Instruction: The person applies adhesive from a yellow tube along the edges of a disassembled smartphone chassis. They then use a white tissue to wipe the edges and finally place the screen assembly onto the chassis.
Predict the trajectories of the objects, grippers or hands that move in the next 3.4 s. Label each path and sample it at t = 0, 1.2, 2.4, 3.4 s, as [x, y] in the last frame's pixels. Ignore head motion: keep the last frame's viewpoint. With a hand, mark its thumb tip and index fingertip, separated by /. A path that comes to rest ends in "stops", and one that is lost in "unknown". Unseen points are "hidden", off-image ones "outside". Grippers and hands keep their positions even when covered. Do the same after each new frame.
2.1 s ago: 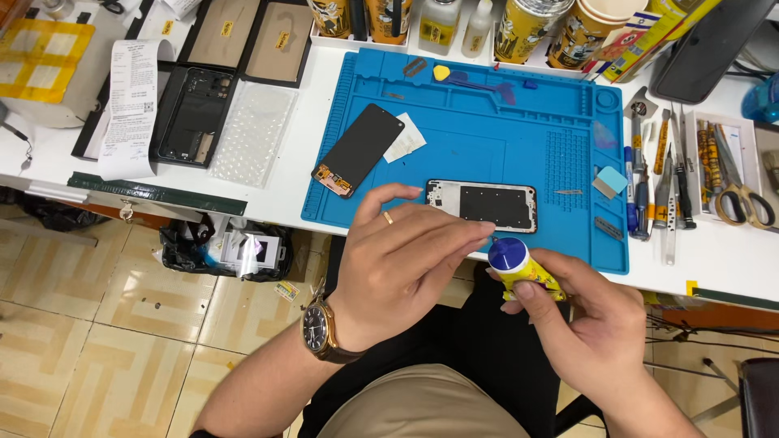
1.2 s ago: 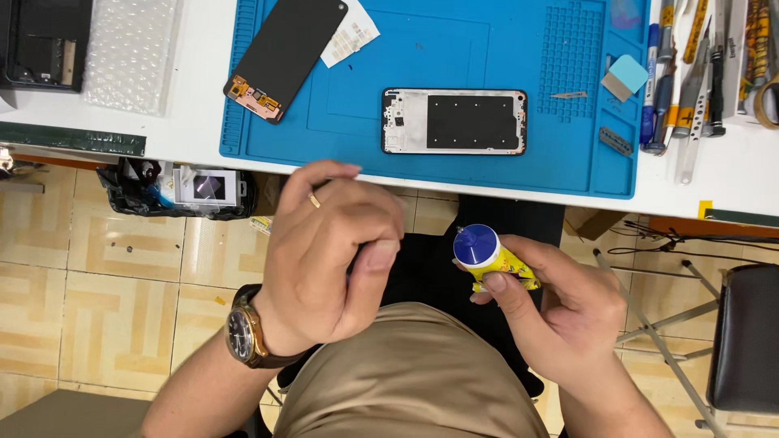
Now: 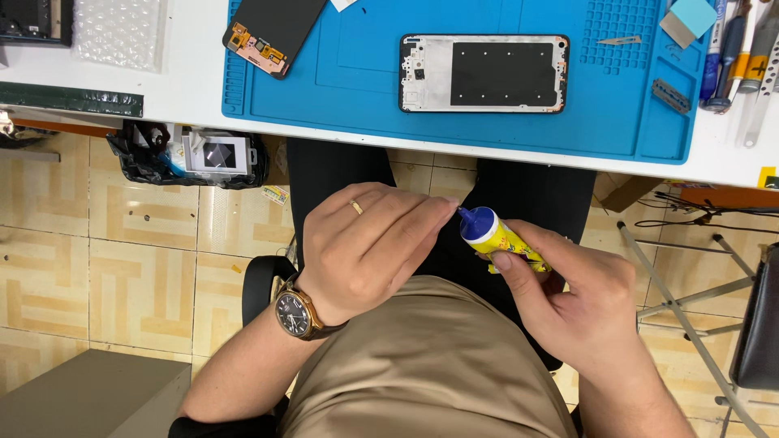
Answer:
yellow glue tube with blue nozzle: [502, 243] [504, 252] [507, 259] [573, 245]
left hand: [444, 218]/[449, 213] [435, 214]/[444, 206] [438, 224]/[446, 230] [290, 181]/[298, 207]
right hand: [505, 256]/[504, 234] [507, 266]/[511, 241] [508, 274]/[506, 249] [561, 263]/[554, 235]

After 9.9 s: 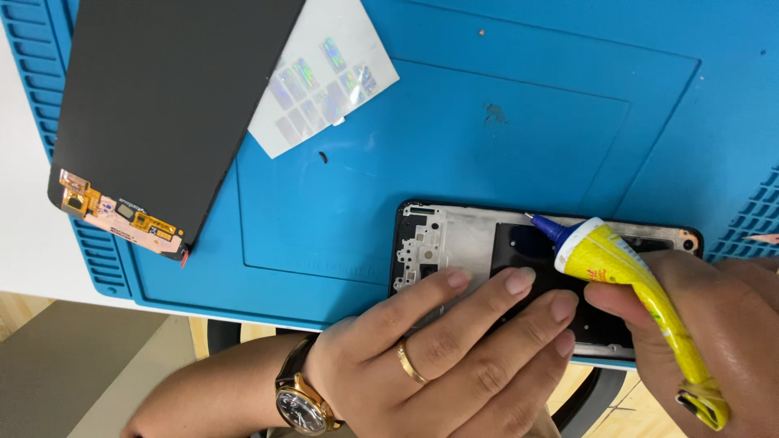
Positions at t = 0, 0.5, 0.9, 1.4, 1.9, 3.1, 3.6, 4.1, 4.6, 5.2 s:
yellow glue tube with blue nozzle: [627, 276] [660, 282] [668, 291] [653, 299] [661, 292] [726, 310] [691, 289] [640, 256] [630, 270] [629, 279]
left hand: [557, 433]/[572, 348] [559, 384]/[572, 341] [561, 379]/[570, 347] [557, 372]/[571, 348] [560, 382]/[572, 346] [554, 382]/[574, 353] [560, 388]/[573, 348] [568, 396]/[565, 351] [566, 400]/[567, 349] [559, 401]/[564, 348]
right hand: [592, 303]/[639, 285] [616, 306]/[659, 282] [630, 318]/[664, 281] [616, 336]/[662, 289] [618, 334]/[666, 277] [676, 326]/[709, 310] unknown

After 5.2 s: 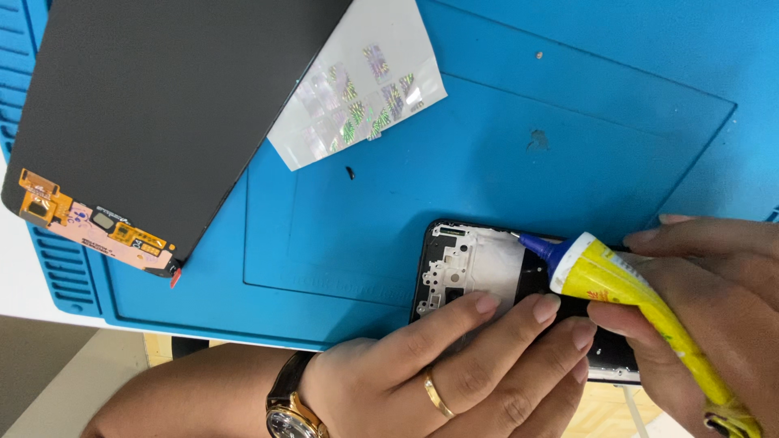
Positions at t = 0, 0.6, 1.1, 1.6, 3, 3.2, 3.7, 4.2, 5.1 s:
yellow glue tube with blue nozzle: [633, 294] [653, 294] hidden hidden [689, 333] [693, 333] [691, 326] [695, 324] [674, 328]
smartphone chassis: [551, 303] [553, 301] [563, 305] [634, 334] [499, 359] [496, 358] [486, 356] [486, 362] [479, 361]
left hand: [575, 416]/[583, 365] [577, 429]/[588, 366] [599, 435]/[600, 382] outside/[674, 388] [513, 408]/[595, 381] [515, 414]/[588, 379] [478, 402]/[571, 369] [502, 421]/[581, 373] [474, 404]/[522, 353]

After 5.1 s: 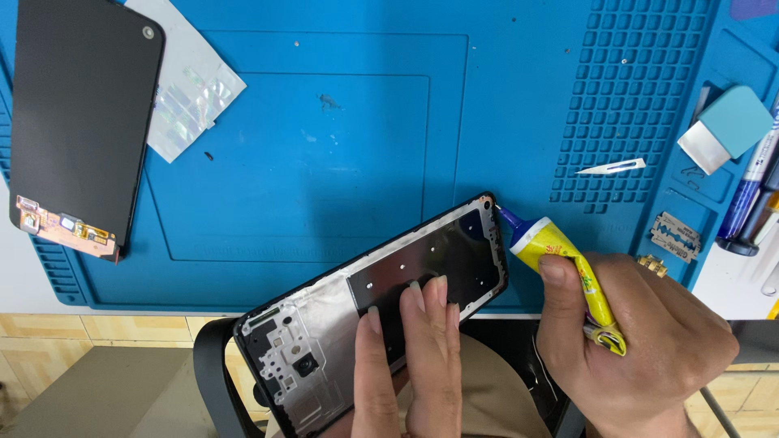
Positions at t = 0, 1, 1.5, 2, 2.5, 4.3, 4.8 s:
yellow glue tube with blue nozzle: [565, 257] [688, 328] [777, 371] [593, 286] [587, 283] hidden hidden
smartphone chassis: [375, 311] [370, 293] [376, 269] [371, 268] [374, 290] [405, 251] [382, 260]
left hand: [375, 349]/[414, 299] [399, 370]/[438, 310] [423, 403]/[433, 301] [419, 363]/[434, 289] [416, 352]/[445, 299] [445, 359]/[436, 293] [432, 313]/[420, 277]
right hand: [546, 263]/[580, 299] [677, 348]/[716, 326] outside/[732, 385] [563, 294]/[596, 295] [553, 293]/[592, 298] unknown

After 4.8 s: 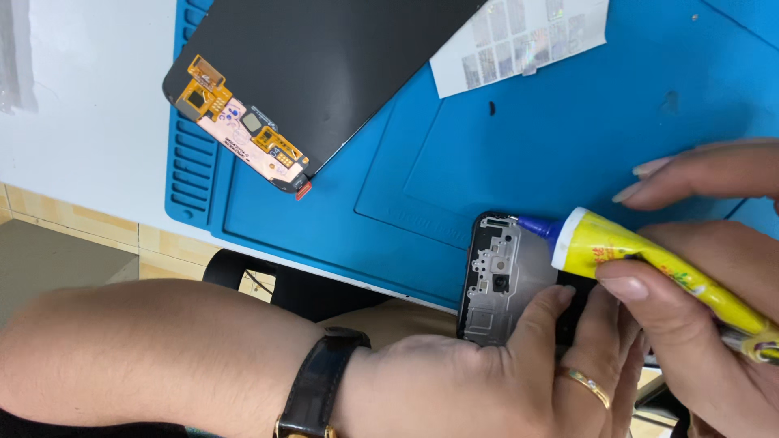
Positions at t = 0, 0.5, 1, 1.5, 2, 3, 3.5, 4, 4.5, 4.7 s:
yellow glue tube with blue nozzle: hidden hidden [637, 271] [666, 281] [690, 313] outside outside [708, 299] [661, 300] [646, 298]
smartphone chassis: [566, 290] [564, 287] [556, 288] [556, 293] [602, 312] outside outside [606, 349] [585, 334] [584, 331]
left hand: [625, 369]/[644, 335] [621, 367]/[628, 324] [624, 351]/[626, 315] [612, 379]/[632, 341] outside/[667, 376] outside outside [612, 419]/[581, 365] [602, 401]/[580, 361] [598, 391]/[580, 357]

